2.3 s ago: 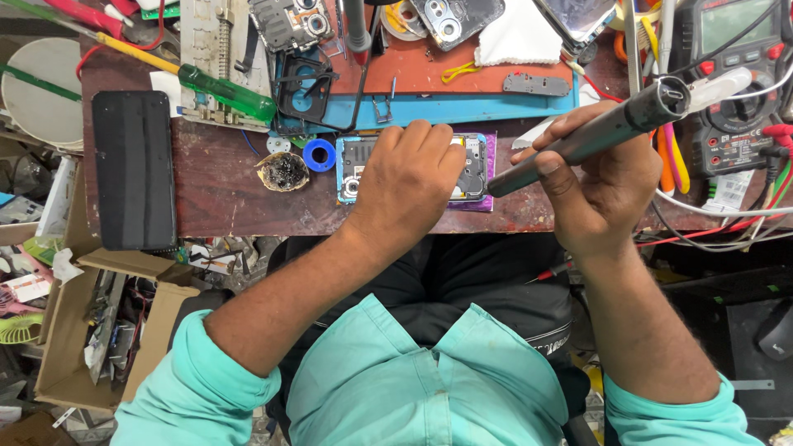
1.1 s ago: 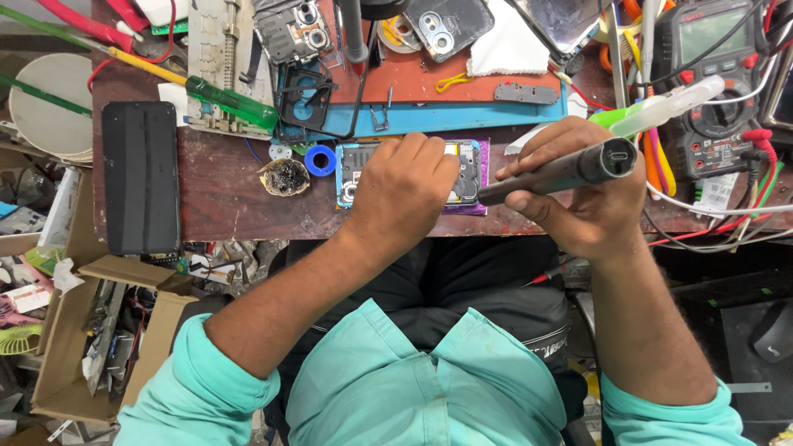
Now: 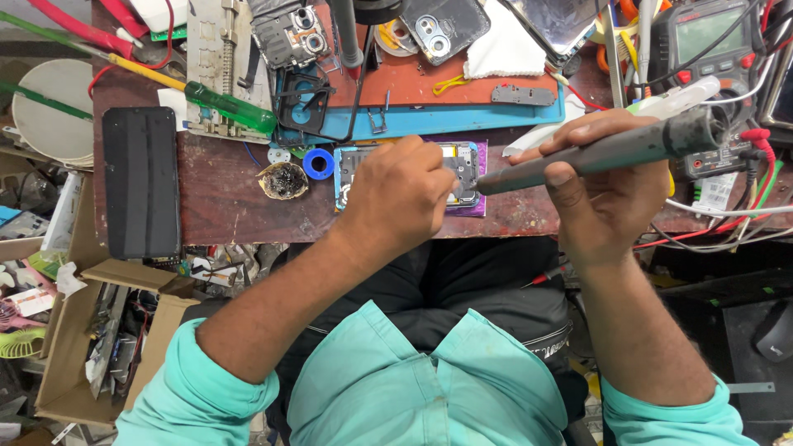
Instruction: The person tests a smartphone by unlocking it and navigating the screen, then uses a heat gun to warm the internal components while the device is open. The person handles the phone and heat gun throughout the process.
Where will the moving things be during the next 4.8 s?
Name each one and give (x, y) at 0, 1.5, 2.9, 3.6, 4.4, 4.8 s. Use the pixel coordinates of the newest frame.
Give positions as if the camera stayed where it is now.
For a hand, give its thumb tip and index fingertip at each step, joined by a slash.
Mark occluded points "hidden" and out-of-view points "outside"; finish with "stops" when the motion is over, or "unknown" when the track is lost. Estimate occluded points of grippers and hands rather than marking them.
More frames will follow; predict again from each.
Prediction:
grey pen-shaped electric screwdriver: (597, 156) (540, 171) (593, 153) (655, 129) (639, 120) (651, 105)
left hand: (453, 190)/(439, 193) (435, 188)/(432, 186) (460, 207)/(440, 202) (406, 76)/(403, 72) (424, 95)/(426, 86) (449, 325)/(451, 312)
right hand: (549, 166)/(581, 134) (489, 199)/(510, 167) (546, 167)/(576, 133) (634, 126)/(666, 105) (592, 118)/(631, 104) (622, 125)/(631, 83)

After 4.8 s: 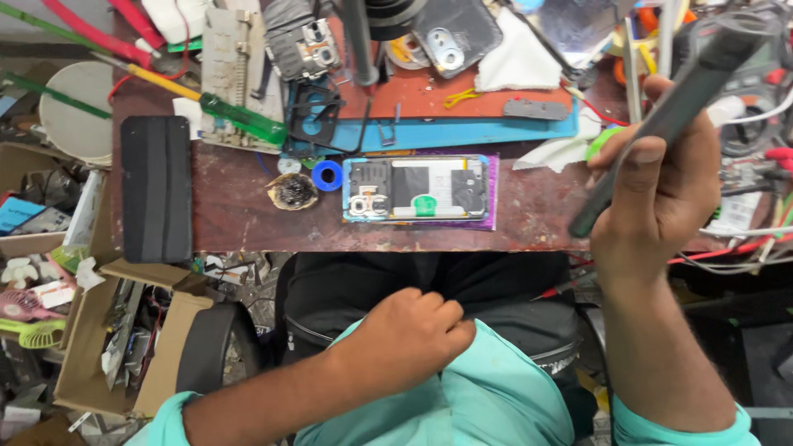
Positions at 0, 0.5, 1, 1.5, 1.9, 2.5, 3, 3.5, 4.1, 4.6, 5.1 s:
grey pen-shaped electric screwdriver: (669, 121) (575, 143) (647, 154) (617, 165) (597, 172) (516, 113) (512, 113) (488, 123) (501, 117) (502, 118) (465, 120)
opened smartphone with blue frame: (415, 188) (427, 192) (435, 203) (449, 198) (449, 198) (459, 194) (459, 192) (457, 191) (454, 192) (459, 191) (461, 190)
left hand: (455, 337)/(458, 324) (453, 273)/(462, 244) (450, 264)/(457, 244) (460, 291)/(465, 277) (461, 284)/(463, 268) (470, 266)/(474, 240) (474, 264)/(477, 239) (471, 262)/(473, 237) (438, 255)/(442, 229) (442, 253)/(446, 224) (443, 255)/(449, 224)
right hand: (639, 141)/(650, 98) (567, 140)/(581, 96) (614, 170)/(710, 124) (594, 180)/(688, 129) (563, 188)/(692, 172) (490, 137)/(608, 91) (485, 133)/(590, 91) (460, 150)/(547, 106) (483, 139)/(593, 102) (480, 141)/(586, 107) (440, 145)/(518, 92)

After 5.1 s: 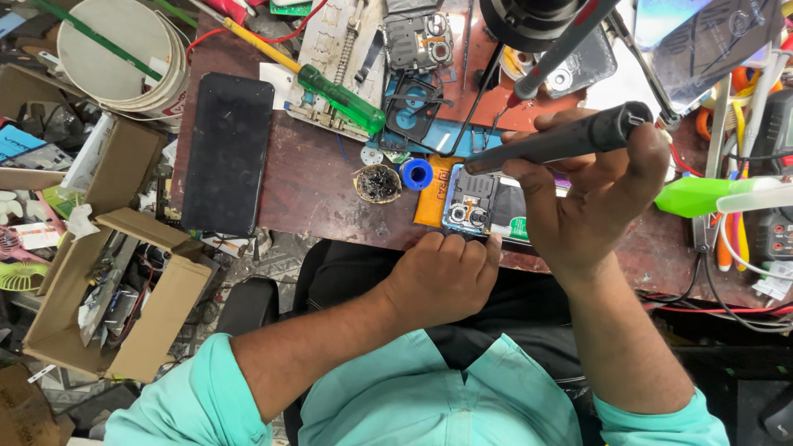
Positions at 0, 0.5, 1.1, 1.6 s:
grey pen-shaped electric screwdriver: (558, 142) (573, 153) (565, 155) (572, 157)
right hand: (513, 160)/(639, 129) (533, 173)/(681, 151) (522, 174)/(658, 145) (526, 174)/(670, 154)

